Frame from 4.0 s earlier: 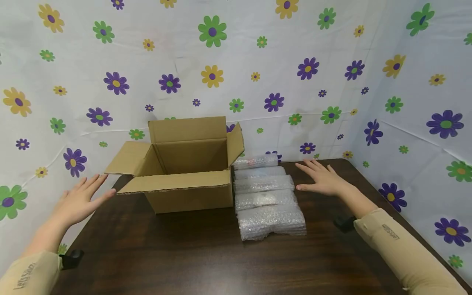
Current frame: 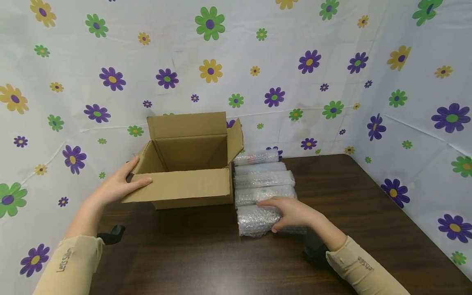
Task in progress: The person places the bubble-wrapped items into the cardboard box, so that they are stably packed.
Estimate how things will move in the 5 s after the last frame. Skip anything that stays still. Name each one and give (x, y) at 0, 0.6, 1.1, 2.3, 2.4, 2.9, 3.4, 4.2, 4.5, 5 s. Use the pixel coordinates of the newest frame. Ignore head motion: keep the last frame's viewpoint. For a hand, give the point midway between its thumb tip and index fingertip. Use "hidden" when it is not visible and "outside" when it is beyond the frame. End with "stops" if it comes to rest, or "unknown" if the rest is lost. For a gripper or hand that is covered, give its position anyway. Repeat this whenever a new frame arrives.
large bubble-wrapped bundle: (271, 220) (273, 218) (274, 214) (277, 200) (277, 199) (279, 190) (272, 184) (239, 166) (220, 158) (195, 145)
right hand: (265, 219) (265, 218) (266, 213) (269, 198) (270, 197) (272, 187) (265, 180) (234, 162) (215, 155) (189, 140)

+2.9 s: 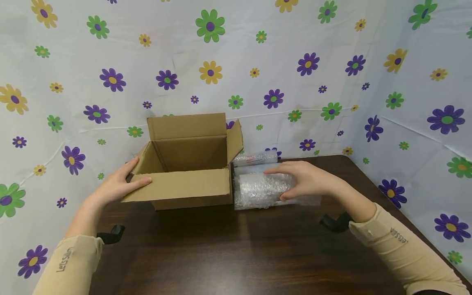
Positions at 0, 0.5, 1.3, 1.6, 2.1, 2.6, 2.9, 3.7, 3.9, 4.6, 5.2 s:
large bubble-wrapped bundle: (279, 190) (272, 185) (239, 166) (220, 159) (196, 146) (186, 141) (183, 138) (183, 148) (184, 149) (185, 156) (188, 159)
right hand: (272, 187) (265, 180) (235, 162) (215, 155) (189, 140) (179, 136) (175, 133) (174, 143) (174, 144) (177, 151) (179, 155)

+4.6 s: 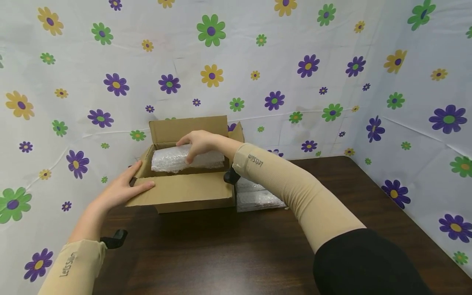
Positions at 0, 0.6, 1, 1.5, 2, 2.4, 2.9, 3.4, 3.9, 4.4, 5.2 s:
right hand: (179, 154) (181, 158) (182, 159) (185, 162) (183, 163) (187, 159) (204, 123) (250, 133) (268, 168) (266, 191) (264, 198)

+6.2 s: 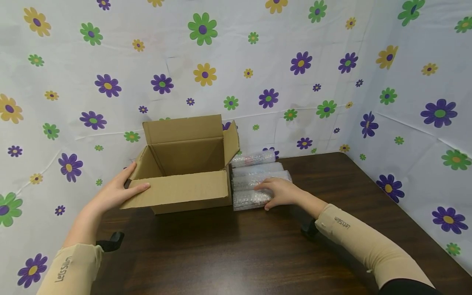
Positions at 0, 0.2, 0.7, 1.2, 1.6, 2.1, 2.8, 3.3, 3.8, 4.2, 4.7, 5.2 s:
bubble-wrapped bottle with dark markings: (264, 198) (264, 198) (265, 195) (266, 193) (267, 190) (268, 182) (269, 174) (260, 169) (237, 143) (212, 133) (189, 131) (178, 133)
right hand: (259, 200) (259, 200) (261, 197) (263, 195) (265, 191) (269, 184) (270, 176) (261, 167) (240, 143) (216, 132) (193, 128) (181, 131)

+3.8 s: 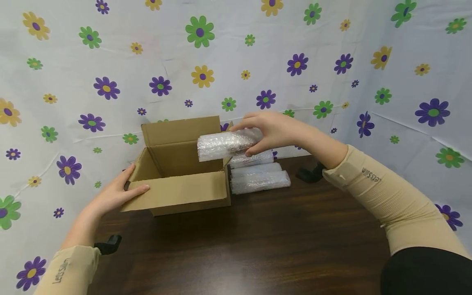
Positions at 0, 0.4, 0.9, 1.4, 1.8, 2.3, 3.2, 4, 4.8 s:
bubble-wrapped bottle with dark markings: (235, 143) (210, 133) (188, 132) (177, 134) (175, 135) (175, 142) (180, 150) (193, 172) (193, 172)
right hand: (238, 144) (214, 133) (192, 129) (179, 133) (176, 136) (174, 141) (178, 149) (183, 146) (187, 145)

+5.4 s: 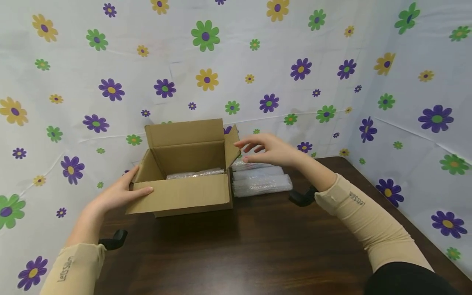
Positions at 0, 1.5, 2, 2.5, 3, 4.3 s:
right hand: (239, 152) (261, 180) (259, 184) (259, 187) (260, 187) (268, 176)

